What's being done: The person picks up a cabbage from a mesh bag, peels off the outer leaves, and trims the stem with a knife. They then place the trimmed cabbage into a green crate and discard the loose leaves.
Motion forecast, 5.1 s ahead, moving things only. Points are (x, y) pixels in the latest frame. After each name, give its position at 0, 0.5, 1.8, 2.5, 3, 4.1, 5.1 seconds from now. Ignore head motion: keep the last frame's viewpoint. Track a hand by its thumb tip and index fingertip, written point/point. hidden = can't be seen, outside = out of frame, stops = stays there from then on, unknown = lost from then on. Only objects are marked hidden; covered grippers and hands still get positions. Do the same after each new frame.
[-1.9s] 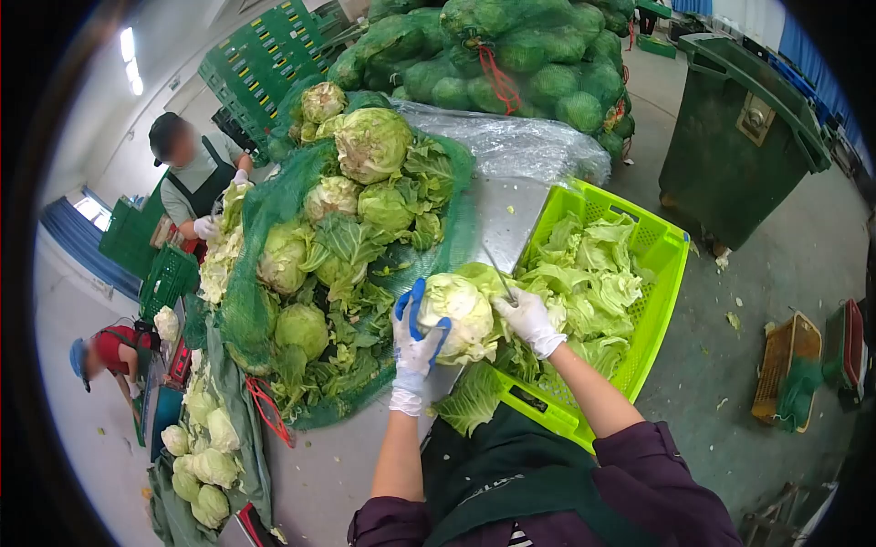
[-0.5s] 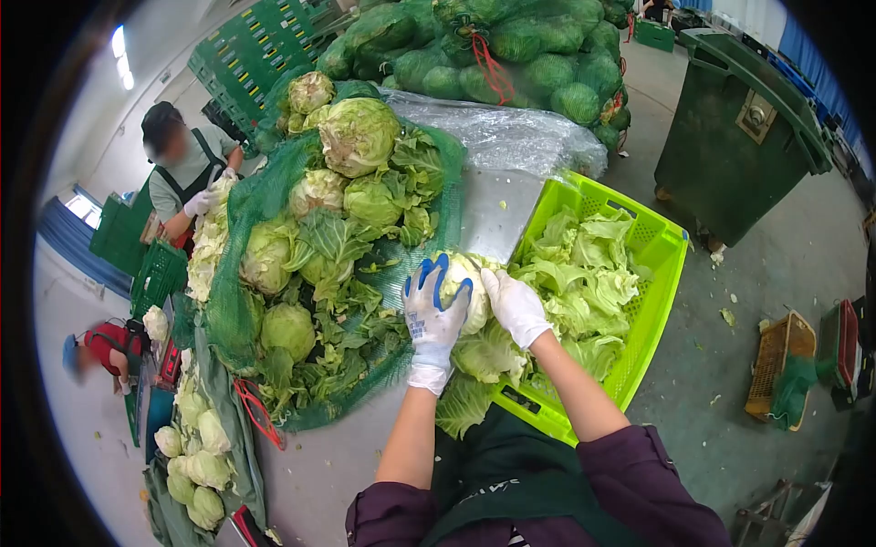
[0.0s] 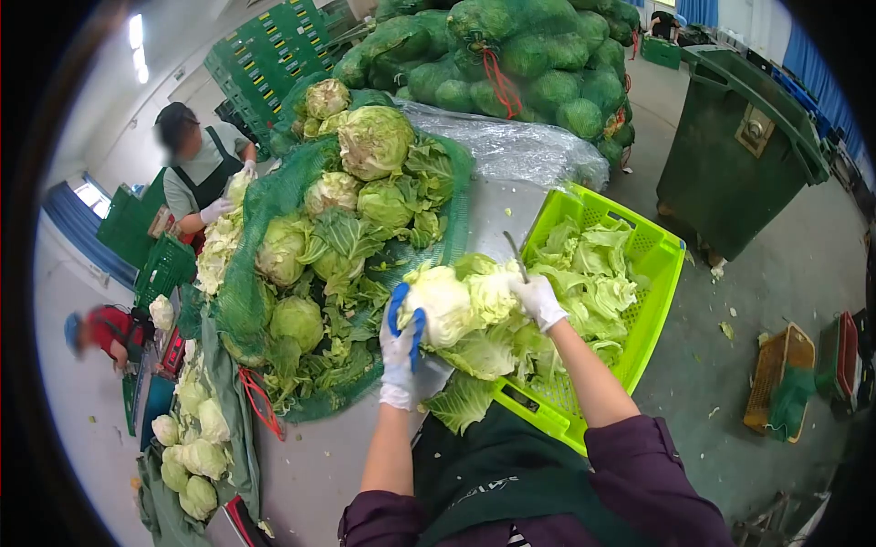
pale green cabbage: (441, 306) (449, 312) (457, 320) (436, 340) (432, 330) (429, 348) (452, 315)
left hand: (424, 316)/(405, 289) (439, 332)/(420, 293) (481, 353)/(464, 299) (462, 375)/(434, 328) (419, 352)/(396, 320) (430, 376)/(403, 326) (453, 321)/(428, 287)
right hand: (508, 278)/(513, 294) (481, 313)/(501, 264) (501, 270)/(515, 277) (467, 299)/(478, 301) (461, 337)/(479, 292) (507, 298)/(522, 286) (481, 317)/(496, 295)

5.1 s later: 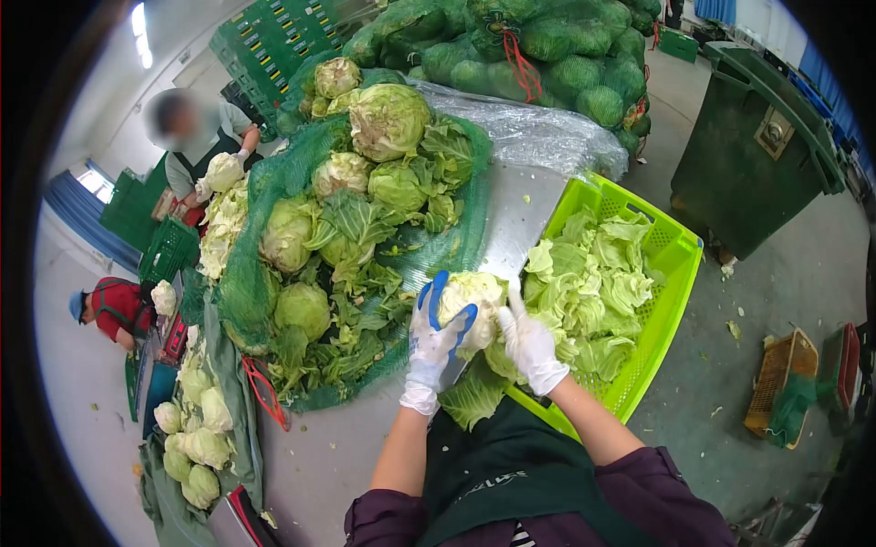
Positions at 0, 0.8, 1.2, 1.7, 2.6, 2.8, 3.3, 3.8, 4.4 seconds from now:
pale green cabbage: (469, 309) (465, 302) (468, 288) (454, 319) (464, 325) (428, 328) (405, 357) (294, 446) (331, 435)
knife: hidden hidden (485, 287) (496, 277) hidden hidden hidden (529, 304) (448, 282)
left hand: (471, 315)/(445, 278) (443, 286)/(435, 261) (448, 261)/(445, 258) (441, 315)/(439, 291) (484, 341)/(448, 290) (421, 325)/(402, 295) (367, 364)/(399, 327) (314, 427)/(331, 389) (333, 426)/(354, 390)
right hand: (500, 311)/(515, 287) (542, 282)/(554, 261) (521, 292)/(526, 270) (485, 291)/(508, 272) (499, 317)/(529, 277) (531, 301)/(540, 298) (453, 372)/(480, 294) (505, 332)/(509, 317) (435, 334)/(443, 329)

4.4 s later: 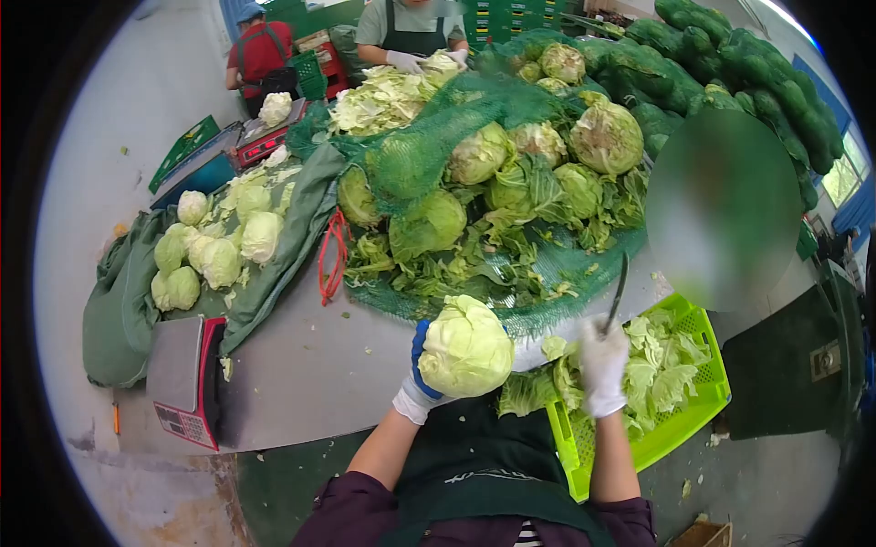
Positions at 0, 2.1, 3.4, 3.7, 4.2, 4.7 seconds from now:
pale green cabbage: (465, 349) (215, 239) (221, 261) stops
green cabbage: (428, 224) (428, 224) (428, 224) (458, 247) (494, 300) (510, 313)
knife: (616, 295) (587, 374) hidden (688, 371) (650, 334) (590, 282)
large dark green cabbage leaf: (527, 391) (527, 391) (558, 386) (626, 408) stops
left hand: (430, 338)/(467, 320) (224, 237)/(215, 222) (477, 315)/(483, 285) (485, 272)/(485, 237) (513, 322)/(503, 264) (517, 308)/(507, 263)
right hand: (576, 324)/(583, 326) (567, 395)/(573, 397) (595, 396)/(594, 377) (666, 391)/(681, 382) (549, 345)/(575, 309) (562, 295)/(563, 296)

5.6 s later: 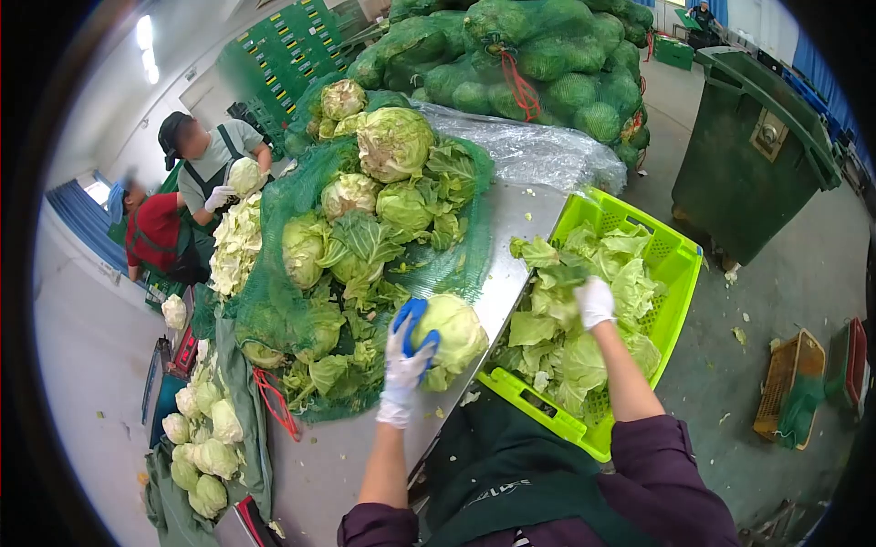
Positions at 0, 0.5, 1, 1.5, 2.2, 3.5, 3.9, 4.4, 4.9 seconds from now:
green cabbage: (446, 335) (450, 351) (439, 333) (451, 351) (483, 309) (478, 310) (464, 310) (482, 314) (472, 321)
knife: (469, 330) (484, 349) (483, 332) (481, 318) (528, 288) (499, 278) hidden hidden hidden
left hand: (438, 338)/(415, 304) (462, 335)/(430, 302) (436, 304)/(427, 290) (442, 359)/(413, 323) (485, 306)/(457, 276) (479, 322)/(458, 277) (457, 314)/(434, 285) (491, 327)/(461, 293) (466, 332)/(444, 298)
right hand: (576, 287)/(584, 284) (489, 364)/(496, 352) (486, 340)/(485, 336) (485, 353)/(487, 339) (527, 307)/(538, 296) (483, 295)/(501, 278) (527, 277)/(542, 263) (520, 294)/(534, 297) (510, 304)/(527, 272)

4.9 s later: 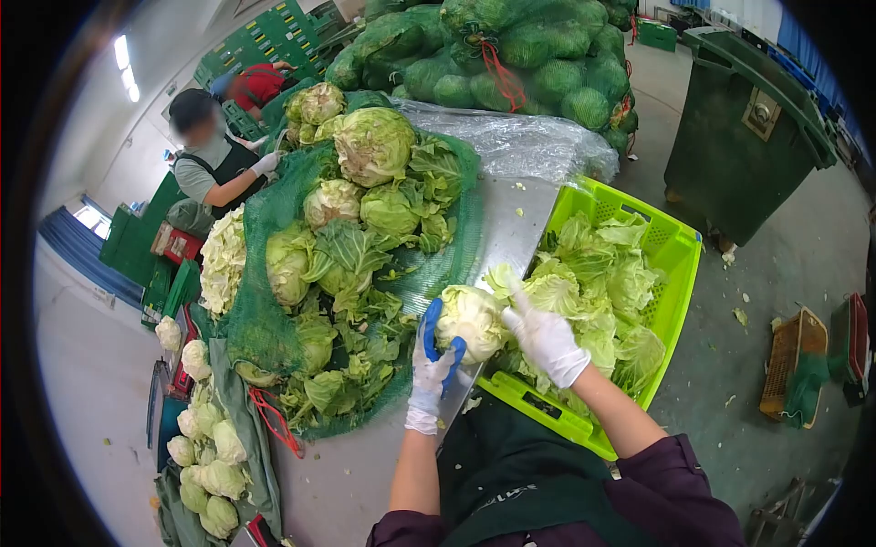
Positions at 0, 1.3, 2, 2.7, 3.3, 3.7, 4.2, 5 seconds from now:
green cabbage: (468, 323) (469, 327) (458, 335) (462, 328) (459, 343) (453, 343) (438, 357) (430, 354)
knife: hidden hidden hidden hidden hidden (486, 287) (472, 306) (449, 339)
left hand: (461, 341)/(436, 306) (470, 356)/(441, 316) (469, 346)/(434, 308) (473, 328)/(449, 303) (465, 373)/(434, 324) (462, 369)/(424, 330) (460, 381)/(421, 331) (421, 362)/(394, 336)
right hand: (506, 309)/(522, 274) (498, 318)/(528, 284) (506, 302)/(522, 283) (483, 324)/(504, 311) (503, 325)/(512, 316) (485, 312)/(488, 325) (512, 313)/(519, 310) (470, 356)/(472, 312)

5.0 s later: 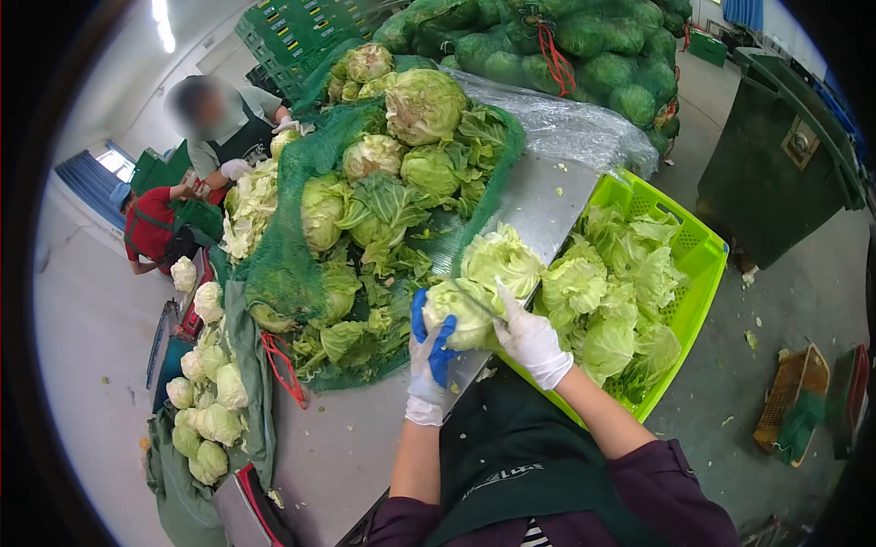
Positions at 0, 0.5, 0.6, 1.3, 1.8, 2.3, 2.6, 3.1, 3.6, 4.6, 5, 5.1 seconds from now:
green cabbage: (458, 315) (480, 302) (485, 299) (501, 303) (477, 315) (484, 317) (479, 318) (476, 322) (478, 318) (501, 342) (483, 325) (480, 327)
knife: (479, 302) (512, 261) (509, 259) (538, 240) (546, 258) (553, 275) (489, 311) (501, 290) (515, 268) (522, 272) (524, 274) (548, 267)
left hand: (449, 320)/(423, 292) (468, 332)/(447, 283) (477, 324)/(458, 276) (505, 325)/(481, 286) (483, 327)/(449, 287) (499, 328)/(455, 290) (496, 329)/(453, 293) (479, 342)/(446, 296) (470, 338)/(441, 289) (489, 360)/(465, 300) (440, 336)/(460, 305) (434, 339)/(462, 307)
right hand: (497, 322)/(506, 278) (504, 289)/(512, 282) (513, 286)/(522, 274) (537, 257)/(539, 276) (563, 267)/(573, 263) (559, 298)/(572, 274) (526, 317)/(533, 285) (503, 280)/(513, 283) (510, 292)/(517, 283) (520, 276)/(527, 271) (516, 309)/(536, 277) (530, 298)/(545, 273)

